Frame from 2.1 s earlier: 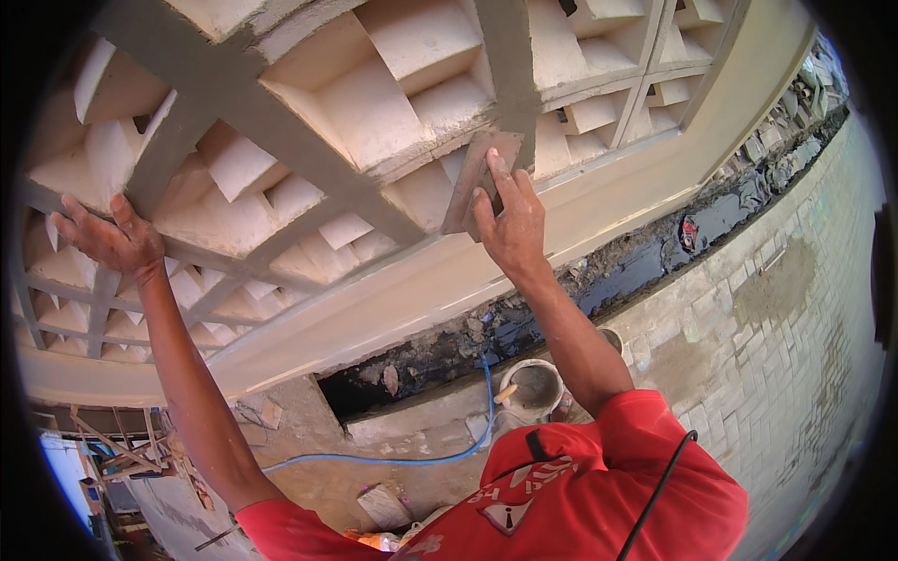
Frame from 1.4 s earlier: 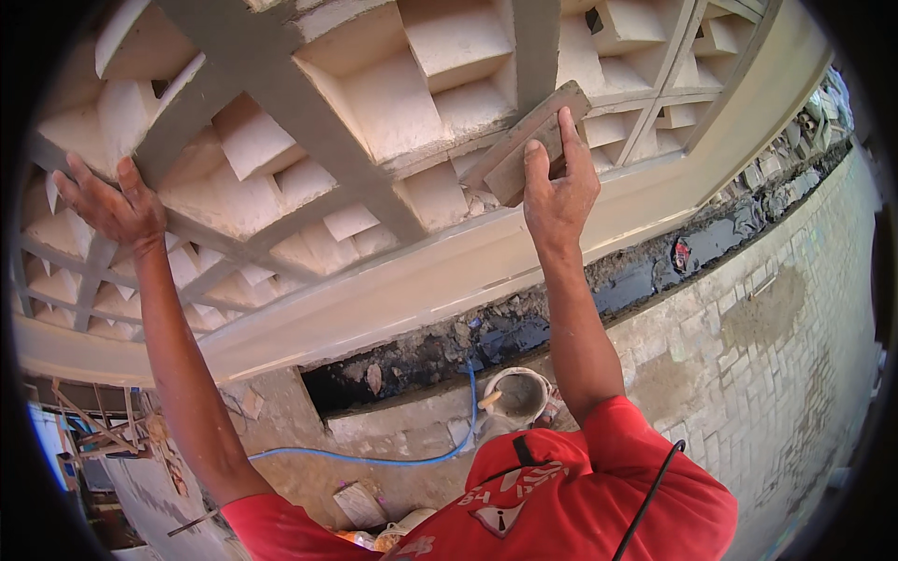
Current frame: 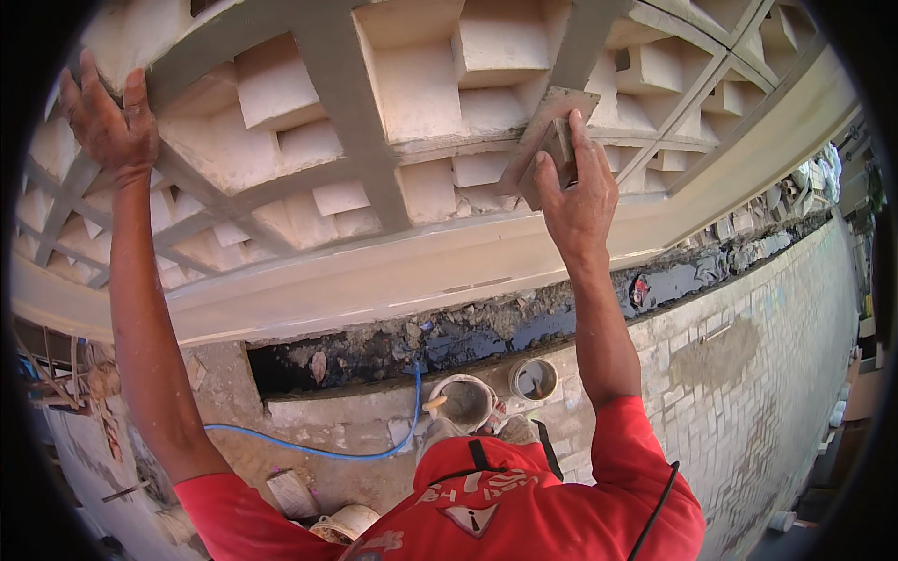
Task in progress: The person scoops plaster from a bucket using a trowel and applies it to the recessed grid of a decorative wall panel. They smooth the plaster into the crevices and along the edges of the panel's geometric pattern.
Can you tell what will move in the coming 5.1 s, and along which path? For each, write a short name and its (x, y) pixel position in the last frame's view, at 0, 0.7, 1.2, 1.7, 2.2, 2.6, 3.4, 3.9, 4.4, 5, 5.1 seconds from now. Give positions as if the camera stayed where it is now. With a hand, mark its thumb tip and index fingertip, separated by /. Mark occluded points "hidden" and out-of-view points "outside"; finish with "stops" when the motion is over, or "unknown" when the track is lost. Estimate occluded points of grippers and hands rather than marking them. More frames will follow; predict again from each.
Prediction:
rectangular metal plastering trowel: (549, 146) (487, 197) (469, 205) (548, 223) (579, 188) (577, 179) (595, 181) (616, 175) (572, 242) (522, 250) (513, 245)
right hand: (544, 163)/(570, 117) (490, 208)/(511, 170) (475, 205)/(503, 171) (564, 227)/(567, 191) (600, 177)/(590, 159) (599, 165)/(582, 147) (614, 166)/(603, 146) (640, 163)/(622, 140) (596, 233)/(579, 219) (543, 255)/(541, 227) (533, 249)/(535, 223)

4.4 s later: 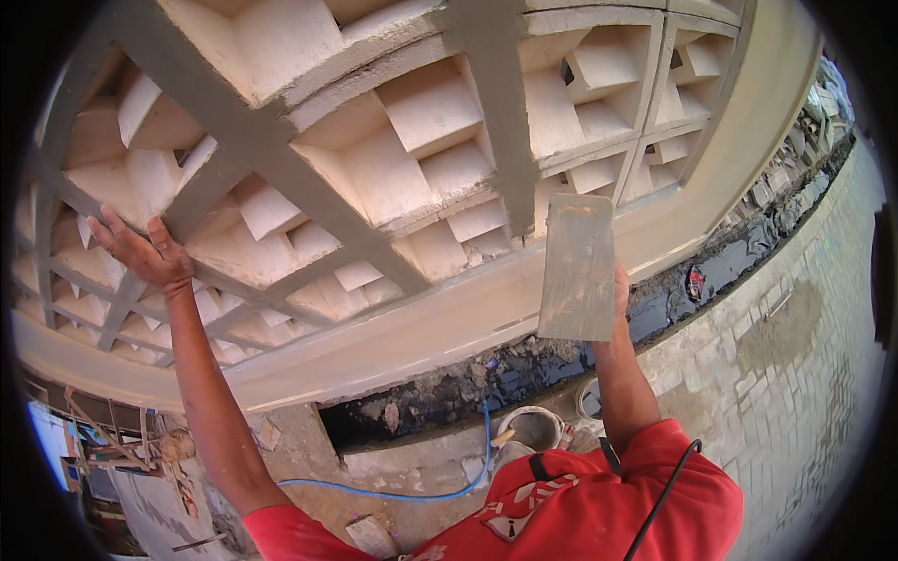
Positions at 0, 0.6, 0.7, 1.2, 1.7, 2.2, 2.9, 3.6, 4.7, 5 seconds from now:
rectangular metal plastering trowel: (578, 268) (533, 287) (524, 283) (498, 259) (497, 270) (502, 249) (484, 260) (476, 252) (509, 138) (512, 190)
right hand: (600, 253)/(581, 243) (552, 288)/(549, 259) (542, 283)/(544, 256) (506, 255)/(525, 236) (499, 270)/(518, 249) (500, 251)/(525, 230) (490, 253)/(515, 220) (485, 247)/(507, 208) (512, 159)/(520, 105) (516, 199)/(521, 146)

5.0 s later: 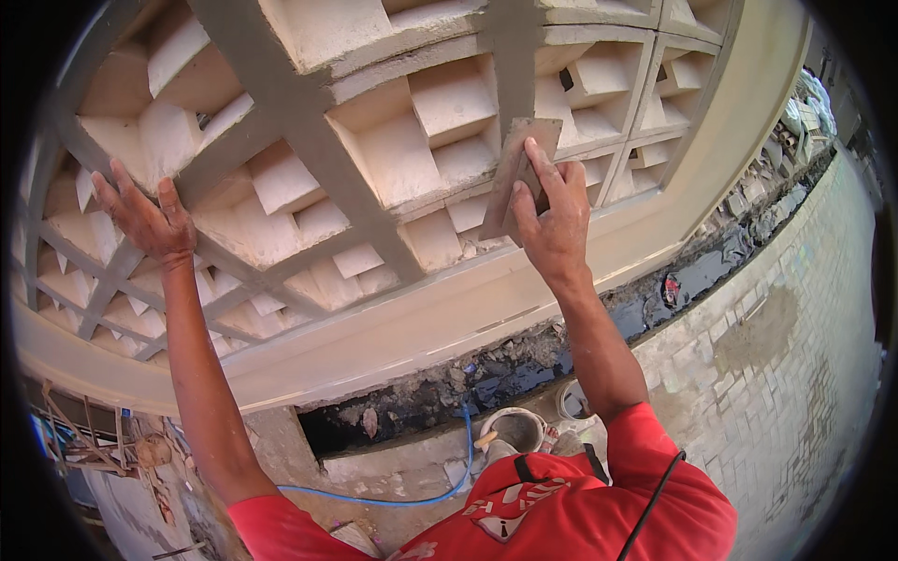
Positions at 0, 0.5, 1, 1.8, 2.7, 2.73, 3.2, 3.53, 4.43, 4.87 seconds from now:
rectangular metal plastering trowel: (519, 180) (527, 139) (537, 65) (538, 59) outside outside (517, 207) (531, 112) (577, 410) (543, 404)
left hand: (167, 172)/(116, 157) (165, 175)/(114, 161) (167, 175)/(115, 159) (171, 172)/(120, 156) (170, 171)/(118, 156) (170, 171)/(119, 155) (170, 168)/(118, 153) (166, 176)/(114, 159) (204, 149)/(139, 138) (368, 359)/(337, 330)
right hand: (522, 188)/(530, 140) (525, 155)/(536, 100) (545, 83)/(545, 27) (542, 60)/(531, 4) outside outside (522, 220)/(517, 181) (535, 149)/(535, 96) (579, 402)/(572, 387) (553, 396)/(536, 391)

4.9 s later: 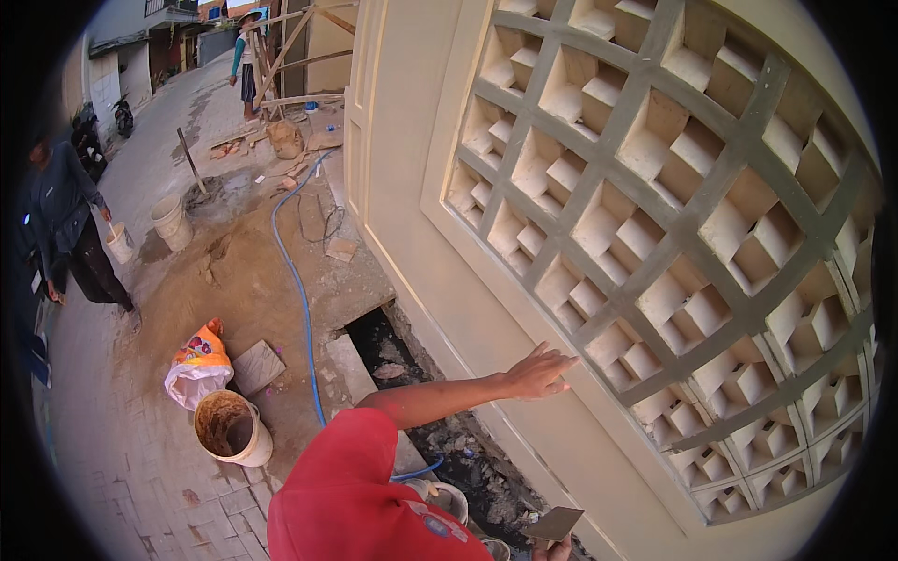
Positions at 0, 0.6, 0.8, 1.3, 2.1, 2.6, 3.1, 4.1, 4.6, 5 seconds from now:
rectangular metal plastering trowel: (553, 525) (503, 476) (484, 456) (555, 466) (580, 497) outside outside outside outside outside
left hand: (566, 389)/(575, 357) (320, 487)/(315, 492) (339, 462)/(338, 458) (328, 560)/outside outside outside outside outside stops
right hand: (569, 527)/(559, 515) (507, 480)/(495, 473) (489, 450)/(477, 443) (557, 457)/(545, 446) (593, 502)/(589, 489) outside/(474, 558) outside outside outside outside

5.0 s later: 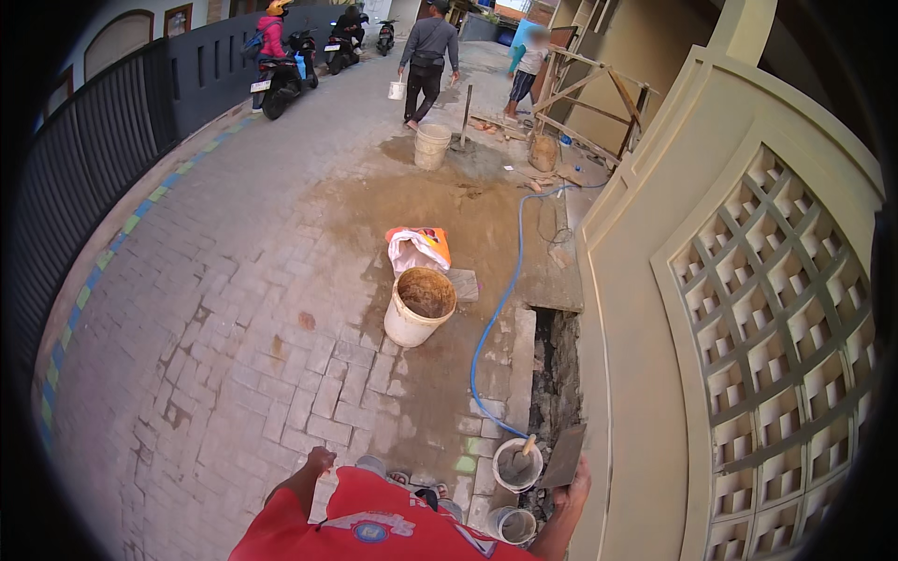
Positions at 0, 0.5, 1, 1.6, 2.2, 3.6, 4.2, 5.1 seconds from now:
rectangular metal plastering trowel: (563, 457) (551, 447) (553, 446) (555, 446) (552, 440) (549, 456) (550, 477) (547, 511)
left hand: (334, 455)/(331, 462) (328, 459)/(325, 466) (323, 464)/(315, 464) (346, 482)/(333, 477) (351, 454)/(346, 455) (339, 463)/(336, 461) (346, 448)/(344, 448) (342, 470)/(338, 472)
right hand: (569, 459)/(572, 445) (558, 448)/(561, 433) (559, 450)/(563, 436) (560, 448)/(561, 432) (560, 444)/(561, 429) (560, 464)/(563, 445) (556, 486)/(561, 467) (556, 521)/(559, 501)

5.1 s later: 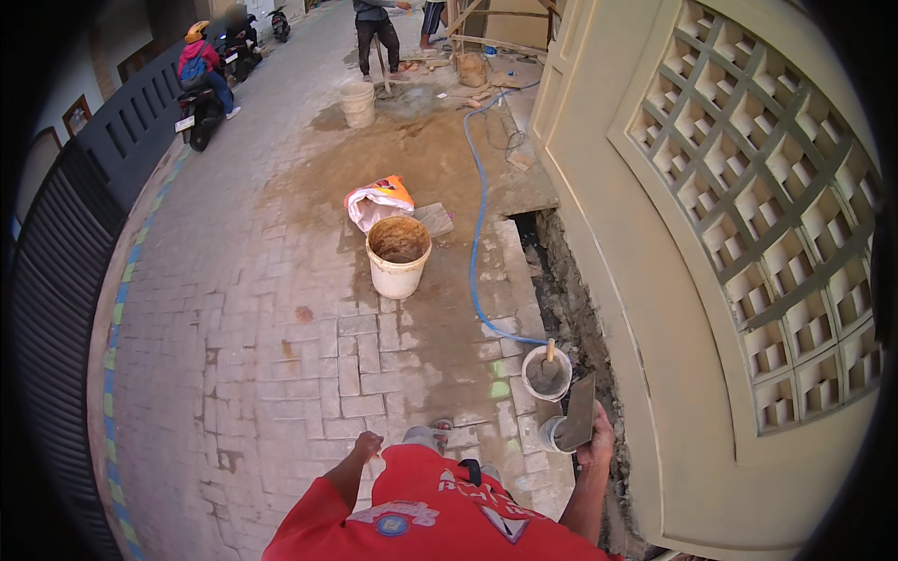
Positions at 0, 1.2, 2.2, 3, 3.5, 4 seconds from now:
rectangular metal plastering trowel: (578, 411) (582, 437) (599, 448) (564, 450) (556, 447) (566, 412)
left hand: (382, 438)/(380, 441) (381, 450)/(377, 450) (402, 425)/(398, 426) (507, 402)/(504, 402) (504, 377)/(502, 372) (506, 388)/(505, 390)
right hand: (590, 419)/(587, 397) (594, 451)/(596, 426) (612, 453)/(606, 444) (569, 451)/(571, 453) (563, 445)/(566, 447) (576, 415)/(574, 412)

